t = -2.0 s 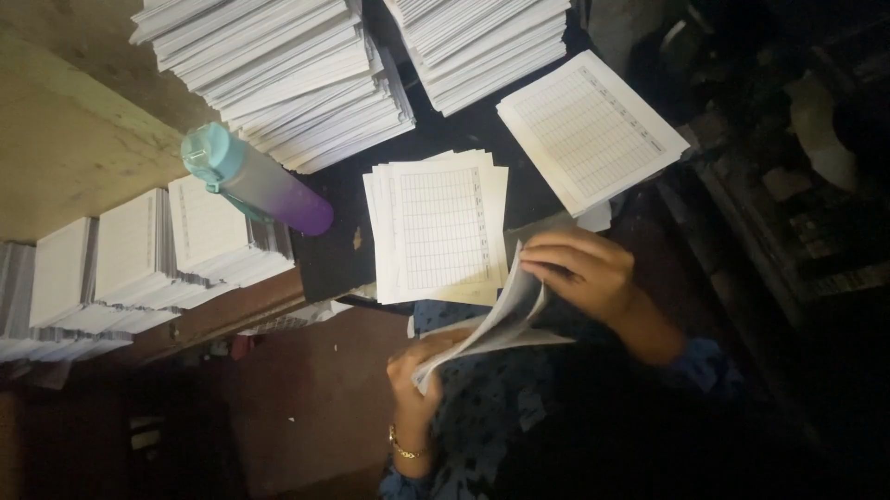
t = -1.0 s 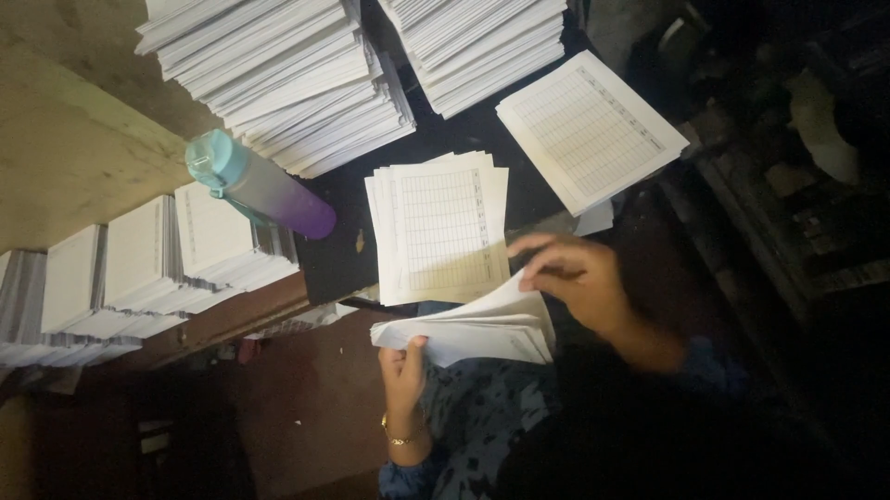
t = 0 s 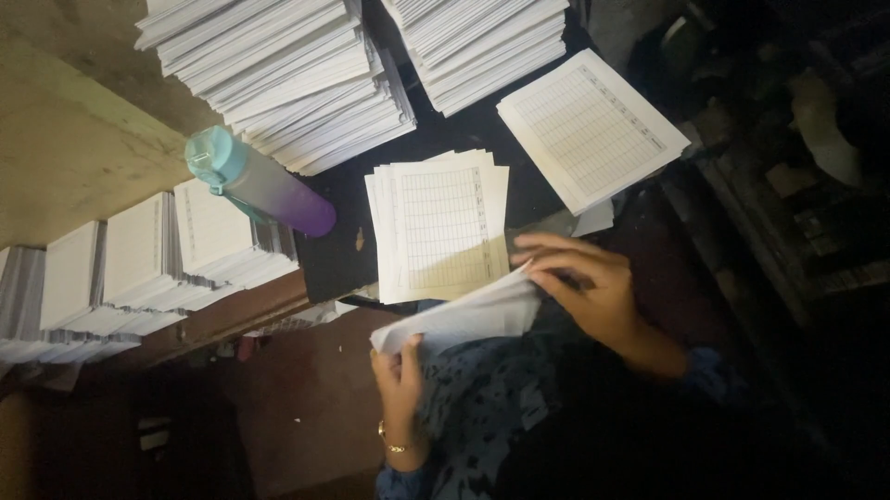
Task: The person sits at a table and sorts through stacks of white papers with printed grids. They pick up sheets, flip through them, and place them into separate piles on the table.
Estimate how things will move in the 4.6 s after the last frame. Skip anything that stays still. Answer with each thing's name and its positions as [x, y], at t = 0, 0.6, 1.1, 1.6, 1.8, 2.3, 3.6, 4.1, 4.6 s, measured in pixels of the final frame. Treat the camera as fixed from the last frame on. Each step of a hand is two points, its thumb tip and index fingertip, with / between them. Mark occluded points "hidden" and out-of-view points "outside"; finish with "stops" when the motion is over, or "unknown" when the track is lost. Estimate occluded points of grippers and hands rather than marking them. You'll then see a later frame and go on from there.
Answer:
left hand: [413, 339]/[407, 334] [423, 323]/[421, 343] [419, 325]/[419, 347] [420, 322]/[420, 343] [424, 328]/[422, 348] [414, 322]/[418, 344] [410, 340]/[413, 361] [412, 336]/[418, 351] [414, 332]/[415, 348]
right hand: [528, 272]/[525, 268] [533, 283]/[531, 282] [520, 294]/[520, 285] [525, 296]/[525, 288] [530, 301]/[536, 300] [524, 313]/[517, 314] [518, 334]/[518, 328] [521, 339]/[518, 337] [529, 321]/[525, 313]

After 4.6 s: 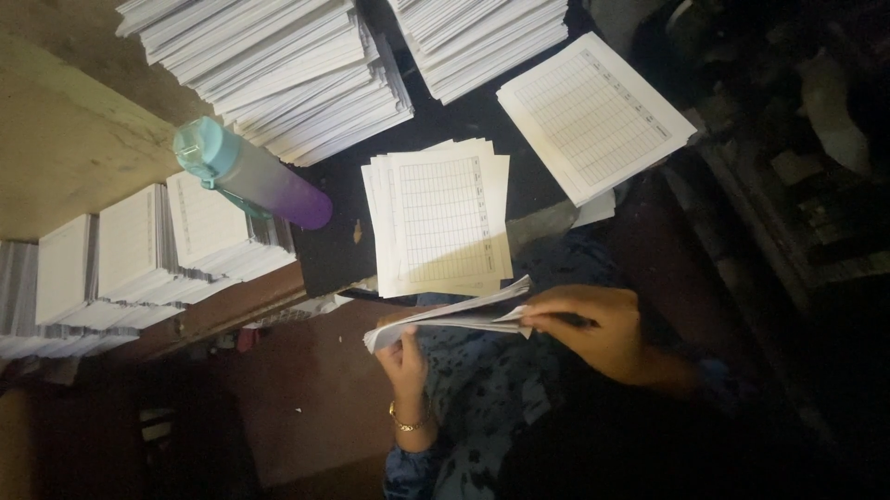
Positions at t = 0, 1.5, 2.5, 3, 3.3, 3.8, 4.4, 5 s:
bundle of white grid sheets: [453, 317] [458, 326] [447, 302] [445, 303] [450, 304] [457, 306] [477, 318] [479, 313]
left hand: [411, 326]/[413, 342] [409, 331]/[416, 353] [404, 311]/[406, 327] [405, 311]/[409, 326] [408, 316]/[410, 332] [416, 325]/[419, 343] [416, 343]/[420, 342] [420, 341]/[427, 346]
right hand: [526, 317]/[522, 309] [521, 329]/[511, 318] [515, 310]/[506, 314] [513, 313]/[508, 311] [516, 315]/[512, 324] [528, 291]/[527, 279] [539, 281]/[534, 263] [532, 267]/[525, 258]

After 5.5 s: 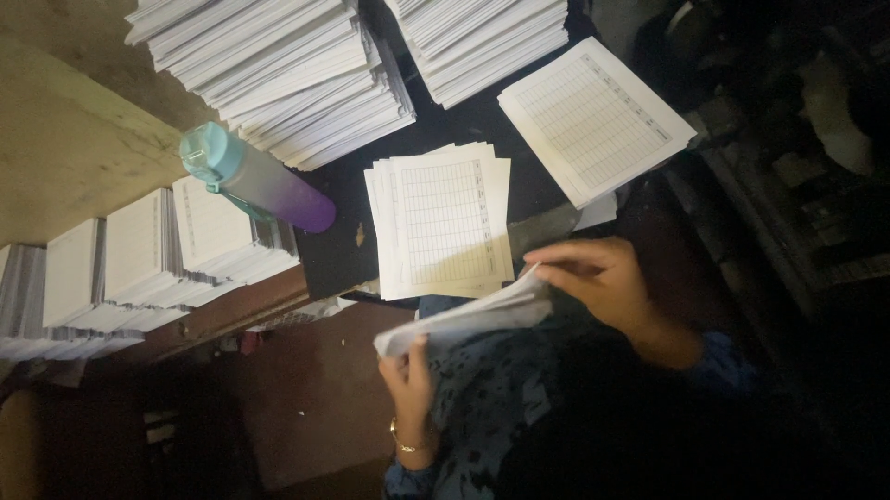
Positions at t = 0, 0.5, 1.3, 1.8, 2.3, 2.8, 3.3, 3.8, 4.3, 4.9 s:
bundle of white grid sheets: [470, 315] [460, 315] [473, 347] [452, 321] [451, 310] [452, 296] [352, 329] outside outside outside
left hand: [420, 338]/[425, 354] [419, 312]/[406, 299] [436, 334]/[429, 350] [420, 303]/[423, 305] [413, 292]/[404, 286] [423, 301]/[404, 275] [348, 319]/[350, 286] [308, 331]/[334, 314] [342, 320]/[358, 311] [430, 214]/[408, 213]
right hand: [537, 268]/[529, 258] [528, 281]/[513, 273] [545, 361]/[547, 354] [536, 241]/[523, 210] [501, 317]/[507, 276] [518, 286]/[515, 249] [443, 264]/[441, 256] outside outside/[212, 7] [477, 237]/[485, 200]

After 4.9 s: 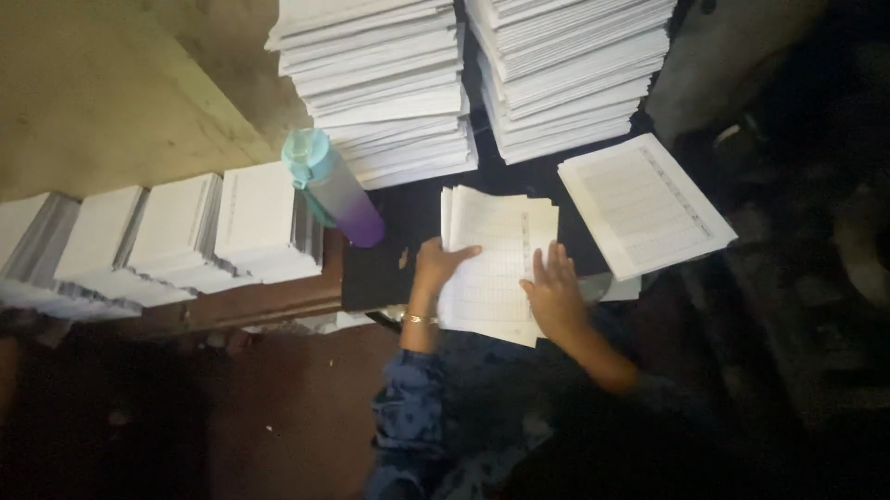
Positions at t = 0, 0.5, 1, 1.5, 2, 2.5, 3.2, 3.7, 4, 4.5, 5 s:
bundle of white grid sheets: [498, 264] [505, 201] [504, 212] [497, 215] [499, 208] [500, 214] [495, 213] [497, 206] [495, 210] [499, 222] [542, 275]
left hand: [482, 250]/[457, 244] [467, 223]/[439, 196] [500, 250]/[418, 184] [492, 238]/[430, 193] [481, 282]/[428, 196] [469, 231]/[437, 203] [453, 234]/[435, 210] [465, 228]/[432, 197] [463, 232]/[432, 201] [457, 248]/[439, 225] [484, 284]/[460, 264]
right hand: [518, 282]/[536, 250] [549, 197]/[556, 168] [536, 229]/[560, 169] [529, 227]/[570, 158] [523, 227]/[540, 193] [534, 204]/[534, 209] [534, 215]/[557, 174] [530, 219]/[536, 195] [531, 218]/[535, 199] [546, 226]/[543, 207] [564, 277]/[570, 230]

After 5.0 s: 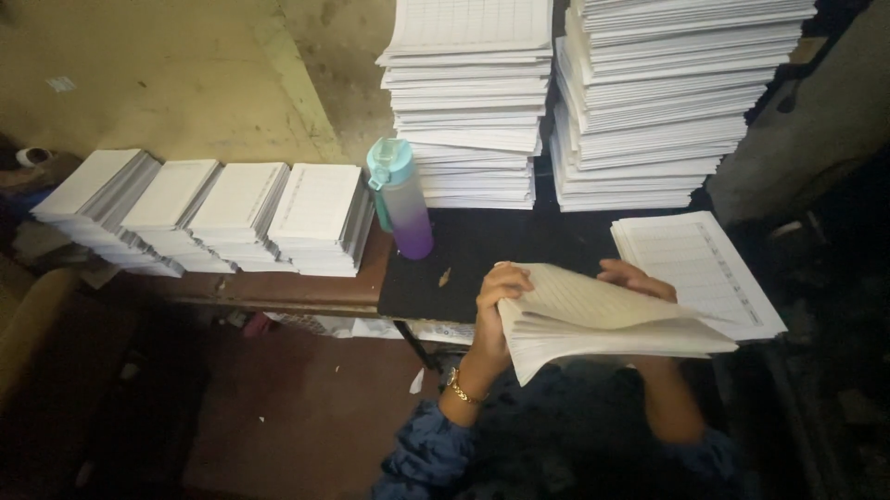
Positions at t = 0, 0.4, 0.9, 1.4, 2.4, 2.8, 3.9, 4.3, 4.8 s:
bundle of white grid sheets: [605, 319] [603, 320] [555, 258] [553, 252] [559, 290] [569, 317] [561, 324] stops
left hand: [540, 319]/[520, 296] [537, 324]/[514, 300] [528, 284]/[492, 245] [529, 274]/[497, 234] [524, 289]/[513, 285] [524, 318]/[516, 322] [518, 329]/[518, 328] [524, 375]/[521, 375] [517, 391]/[516, 370]
right hand: [616, 331]/[627, 287] [632, 338]/[620, 305] [584, 259]/[601, 276] [581, 272]/[602, 239] [591, 282]/[591, 277] [594, 315]/[600, 312] [491, 271]/[483, 269] stops

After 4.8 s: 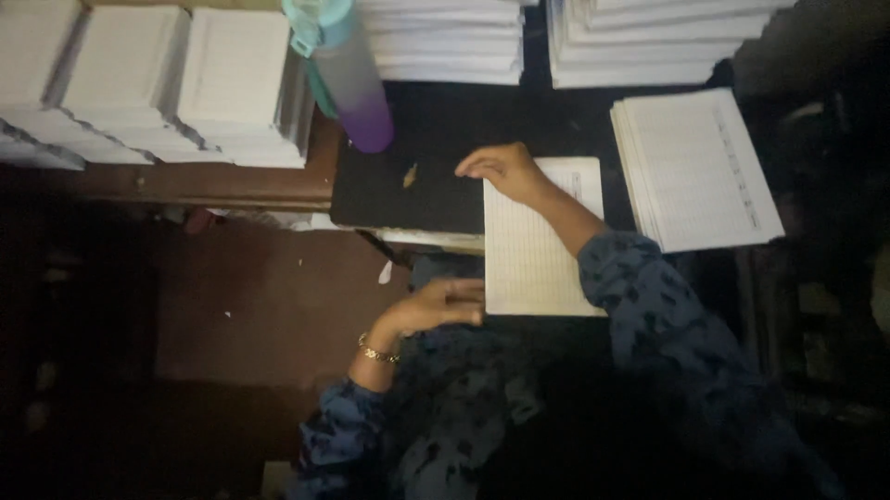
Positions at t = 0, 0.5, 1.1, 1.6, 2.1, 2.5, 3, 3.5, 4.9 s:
bundle of white grid sheets: [544, 239] [541, 240] [526, 244] [551, 167] [540, 146] [473, 252] outside outside outside
sheaf of white grid sheets: [695, 169] [695, 169] [695, 169] [695, 169] [695, 169] [695, 169] [695, 169] [695, 169] [684, 188]
left hand: [498, 316]/[494, 285] [502, 266]/[502, 273] [488, 253]/[481, 258] [470, 195]/[471, 170] [468, 176]/[476, 163] [389, 254]/[405, 240] [298, 276]/[325, 259] [327, 278]/[354, 269] [522, 267]/[539, 273]
right hand: [468, 172]/[458, 167] [469, 153]/[459, 149] [591, 266]/[591, 265] [583, 190]/[599, 203] [571, 185]/[582, 169] [523, 216]/[514, 190] outside outside [650, 262]/[644, 228]

